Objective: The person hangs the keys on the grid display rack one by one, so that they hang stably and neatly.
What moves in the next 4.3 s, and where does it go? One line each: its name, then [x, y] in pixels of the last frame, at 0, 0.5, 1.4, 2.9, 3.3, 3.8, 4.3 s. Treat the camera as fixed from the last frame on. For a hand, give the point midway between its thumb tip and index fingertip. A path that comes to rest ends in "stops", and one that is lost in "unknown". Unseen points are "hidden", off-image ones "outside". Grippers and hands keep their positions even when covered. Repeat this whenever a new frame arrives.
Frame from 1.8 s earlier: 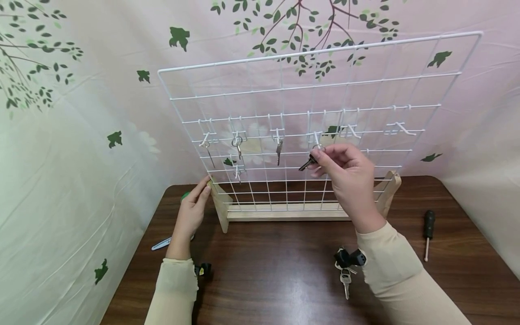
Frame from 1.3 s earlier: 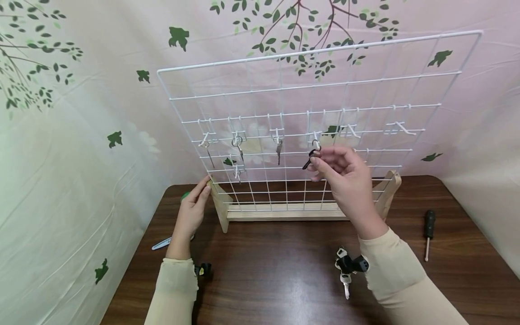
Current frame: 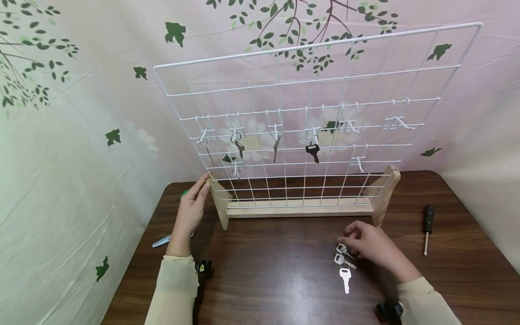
metal key on a ring: [345, 251] [343, 251] [344, 252] [335, 222] [338, 201] [347, 169] [350, 152]
right hand: [348, 240] [348, 252] [347, 254] [335, 216] [342, 197] [355, 164] [358, 144]

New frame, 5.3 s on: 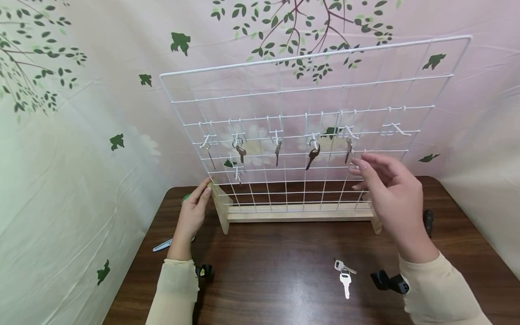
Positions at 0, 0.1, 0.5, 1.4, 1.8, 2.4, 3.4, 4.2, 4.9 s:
silver key on a ring: [344, 266] [344, 266] [344, 266] [341, 266] [340, 266] [337, 269] [334, 267] [333, 252] [353, 204]
right hand: [365, 162] [368, 174] [352, 210] [346, 271] [345, 271] [345, 275] [343, 275] [333, 252] [358, 198]

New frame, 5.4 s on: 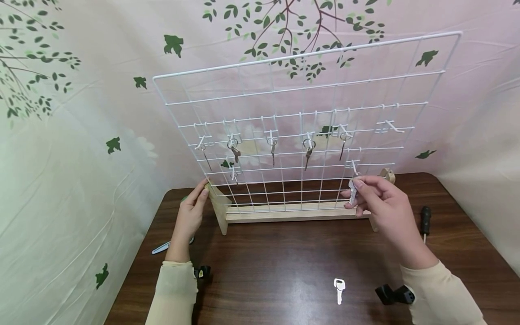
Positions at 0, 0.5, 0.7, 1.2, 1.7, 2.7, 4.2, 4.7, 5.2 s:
silver key on a ring: [353, 191] [351, 185] [352, 177] stops
shiny silver key on a ring: [340, 289] [340, 289] [340, 289] [340, 289] [340, 289] [343, 287] [328, 248] [331, 245] [329, 238]
right hand: [359, 184] [357, 186] [354, 197] [346, 260] [350, 290] [351, 289] [336, 253] [338, 250] [335, 239]

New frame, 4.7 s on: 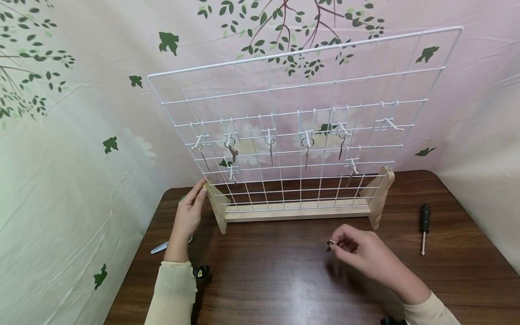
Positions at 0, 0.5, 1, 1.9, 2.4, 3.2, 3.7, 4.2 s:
shiny silver key on a ring: [330, 245] [327, 238] [333, 227] [385, 166] [397, 144] [391, 140] [382, 140] [380, 138]
right hand: [337, 249] [334, 238] [340, 229] [394, 165] [406, 143] [400, 135] [390, 138] [388, 152]

